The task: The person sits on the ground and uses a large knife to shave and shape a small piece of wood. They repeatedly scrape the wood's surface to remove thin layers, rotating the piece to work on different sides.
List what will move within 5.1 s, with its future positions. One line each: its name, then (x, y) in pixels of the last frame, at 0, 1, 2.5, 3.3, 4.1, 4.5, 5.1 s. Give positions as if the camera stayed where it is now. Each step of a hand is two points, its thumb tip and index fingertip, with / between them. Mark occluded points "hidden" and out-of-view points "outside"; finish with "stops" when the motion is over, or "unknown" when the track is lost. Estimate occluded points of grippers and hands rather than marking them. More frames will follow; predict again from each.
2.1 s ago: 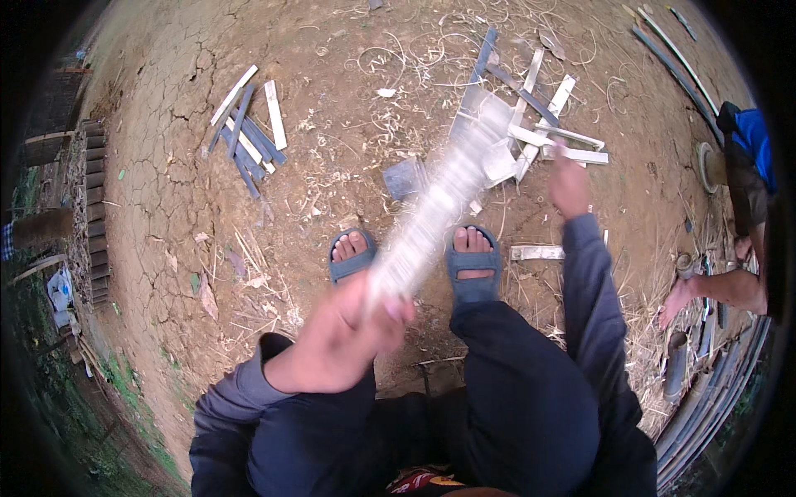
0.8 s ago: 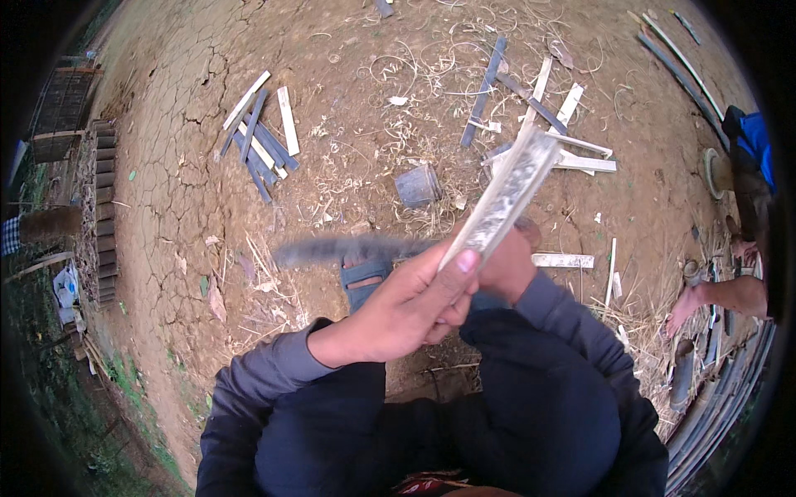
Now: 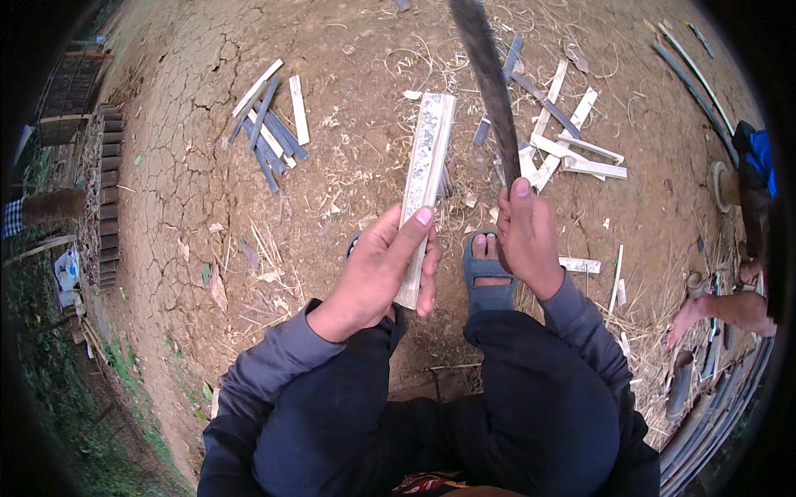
large machete knife with wooden handle: (500, 112) (383, 243) (460, 140) (519, 121) (382, 222) (378, 241) (389, 246)
flat pale bamboo strip: (423, 196) (456, 208) (361, 179) (433, 196) (434, 189) (440, 190) (436, 202)
left hand: (424, 212)/(433, 231) (440, 250)/(439, 273) (390, 204)/(403, 190) (402, 219)/(389, 188) (429, 241)/(440, 258) (431, 250)/(437, 272) (429, 250)/(439, 264)
right hand: (512, 182)/(504, 220) (439, 261)/(484, 236) (452, 212)/(467, 227) (501, 179)/(502, 181) (436, 250)/(469, 245) (434, 258)/(473, 241) (448, 241)/(481, 230)

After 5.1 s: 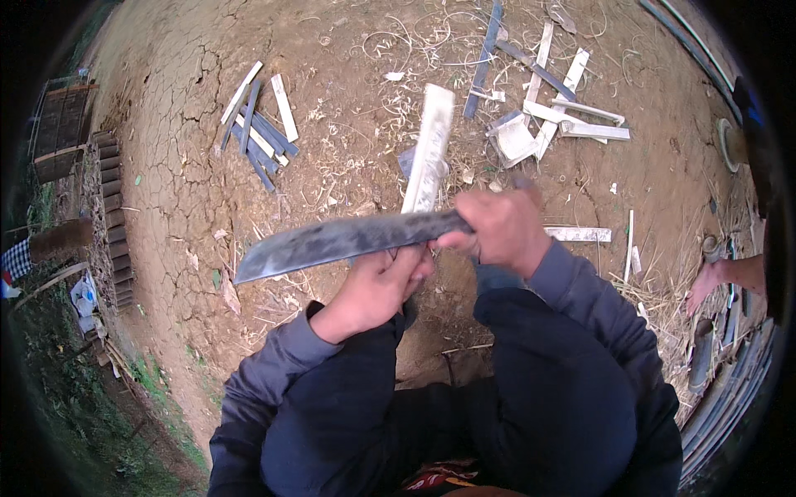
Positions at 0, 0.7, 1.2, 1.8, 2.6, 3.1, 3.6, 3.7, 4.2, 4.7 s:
large machete knife with wooden handle: (383, 232) (392, 174) (460, 118) (498, 87) (398, 185) (447, 120) (496, 79) (469, 93) (381, 200) (520, 107)
flat pale bamboo strip: (424, 183) (405, 159) (358, 170) (436, 188) (439, 194) (433, 190) (401, 173) (413, 174) (423, 170) (392, 158)
left hand: (421, 234)/(434, 247) (407, 217)/(430, 222) (417, 214)/(421, 204) (432, 227)/(421, 231) (439, 232)/(431, 248) (423, 228)/(415, 242) (401, 208)/(414, 227) (405, 206)/(421, 224) (418, 216)/(428, 233) (402, 184)/(428, 178)
right hand: (443, 222)/(480, 207) (453, 202)/(480, 208) (439, 212)/(442, 208) (498, 157)/(501, 148) (457, 206)/(487, 210) (477, 175)/(504, 184) (519, 139)/(524, 172) (495, 159)/(507, 186) (434, 218)/(475, 198) (518, 142)/(521, 181)

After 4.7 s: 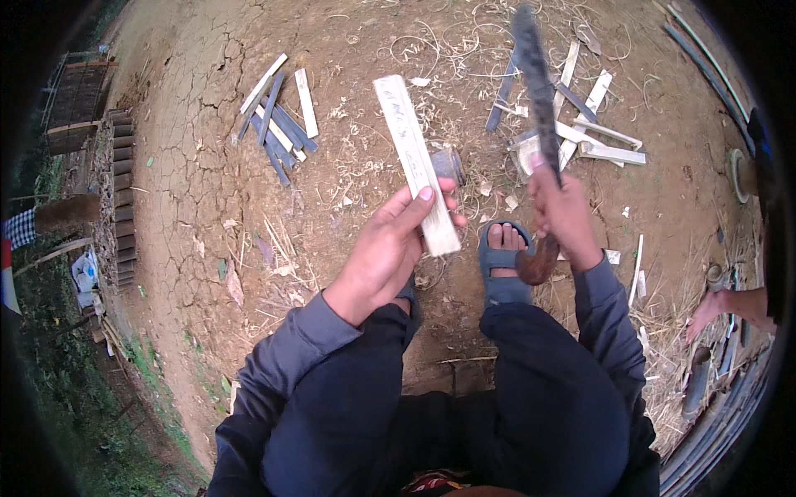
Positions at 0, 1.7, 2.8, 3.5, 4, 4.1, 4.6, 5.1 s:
large machete knife with wooden handle: (544, 124) (484, 127) (503, 107) (397, 218) (373, 227) (379, 215) (367, 223) (402, 195)
flat pale bamboo strip: (417, 164) (422, 235) (444, 240) (429, 235) (428, 242) (424, 243) (419, 249) (412, 245)
left hand: (426, 191)/(450, 188) (445, 235)/(440, 230) (468, 251)/(464, 269) (447, 238)/(455, 250) (435, 234)/(450, 263) (434, 227)/(447, 261) (437, 239)/(440, 259) (447, 226)/(440, 244)
right hand: (540, 159)/(539, 198) (484, 191)/(491, 198) (521, 163)/(529, 186) (453, 248)/(493, 223) (438, 249)/(478, 230) (440, 238)/(478, 223) (436, 247)/(465, 235) (472, 197)/(501, 186)

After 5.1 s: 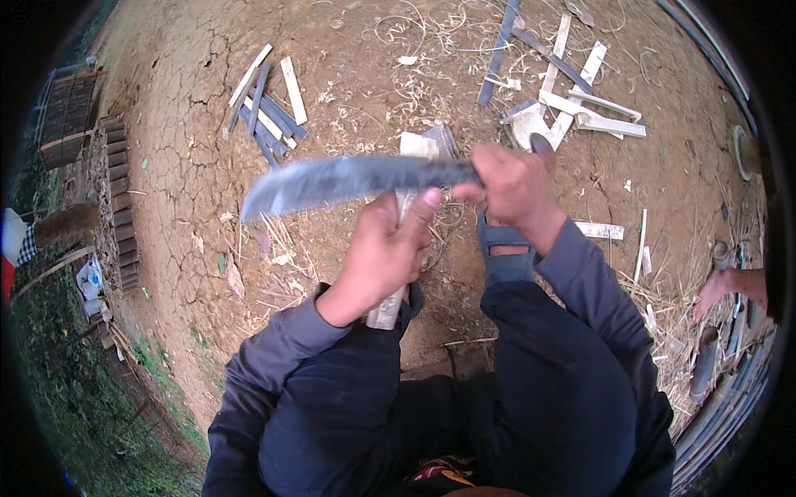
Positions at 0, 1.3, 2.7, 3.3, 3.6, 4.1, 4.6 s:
large machete knife with wooden handle: (392, 173) (449, 155) (471, 167) (479, 170) (485, 174) (479, 167) (482, 157)
flat pale bamboo strip: (402, 224) (419, 204) (433, 169) (423, 165) (419, 165) (415, 166) (412, 172)
left hand: (437, 202)/(432, 221) (422, 211)/(435, 212) (422, 161)/(421, 166) (404, 162)/(413, 165) (395, 163)/(408, 166) (390, 170)/(402, 172) (390, 180)/(403, 177)
right hand: (464, 171)/(496, 159) (489, 210)/(482, 199) (504, 206)/(508, 203) (514, 212)/(516, 204) (524, 218)/(530, 218) (524, 209)/(534, 212) (525, 206)/(534, 207)

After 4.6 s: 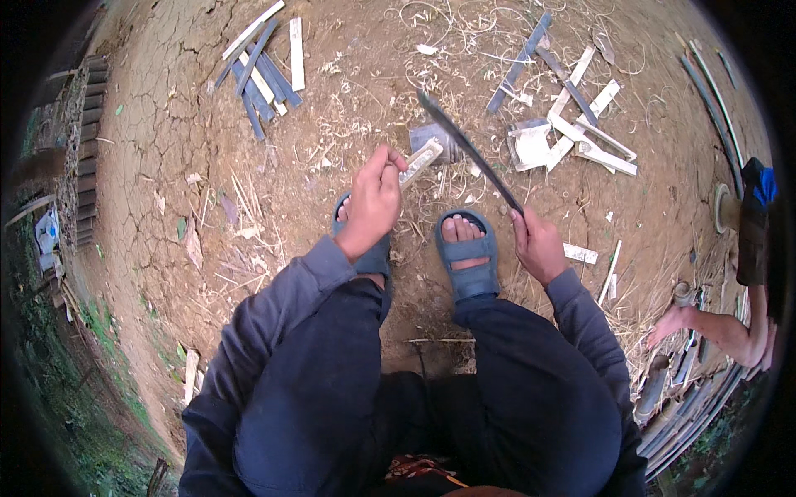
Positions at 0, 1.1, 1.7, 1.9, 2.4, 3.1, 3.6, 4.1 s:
large machete knife with wooden handle: (479, 162) (481, 170) (476, 178) (483, 177) (480, 171) (477, 173) (464, 168) (402, 190)
flat pale bamboo strip: (414, 164) (423, 166) (424, 167) (427, 164) (421, 166) (411, 166) (424, 180) (440, 164)
left hand: (389, 168)/(402, 167) (396, 176)/(405, 175) (407, 168)/(410, 166) (407, 169)/(409, 168) (400, 162)/(402, 162) (385, 168)/(390, 166) (421, 207)/(431, 201) (437, 207)/(445, 204)
right hand: (513, 217)/(521, 219) (515, 221)/(524, 224) (512, 227)/(520, 229) (514, 224)/(523, 227) (511, 220)/(520, 225) (508, 225)/(516, 231) (498, 220)/(502, 217) (461, 226)/(473, 219)

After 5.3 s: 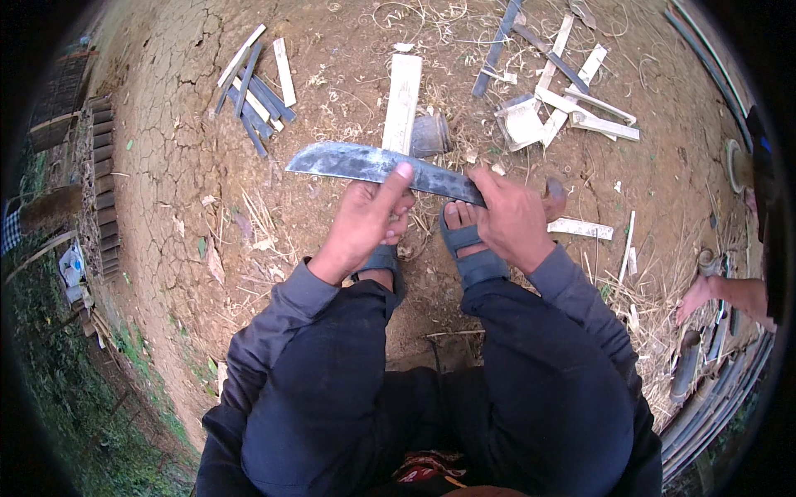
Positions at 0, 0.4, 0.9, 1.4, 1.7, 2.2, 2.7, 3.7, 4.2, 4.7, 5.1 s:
large machete knife with wooden handle: (423, 176) (397, 219) (450, 178) (449, 159) (390, 209) (592, 146) (397, 204) (569, 99) (472, 130) (478, 119) (424, 156)
flat pale bamboo strip: (397, 134) (443, 161) (447, 153) (452, 162) (453, 165) (469, 188) (454, 167) (453, 164) (384, 129) (438, 171) (448, 163)
left hand: (408, 171)/(412, 186) (467, 227)/(448, 196) (476, 216)/(460, 210) (453, 196)/(456, 208) (443, 217)/(444, 214) (457, 228)/(452, 241) (449, 216)/(444, 228) (446, 225)/(441, 238) (419, 173)/(430, 161) (401, 190)/(401, 143) (442, 197)/(445, 210)
right hand: (470, 205)/(475, 182) (455, 216)/(462, 206) (507, 187)/(515, 186) (506, 190)/(510, 191) (463, 206)/(471, 211) (570, 176)/(573, 181) (474, 206)/(484, 209) (548, 147)/(551, 154) (441, 209)/(446, 213) (499, 188)/(503, 177) (473, 184)/(481, 189)

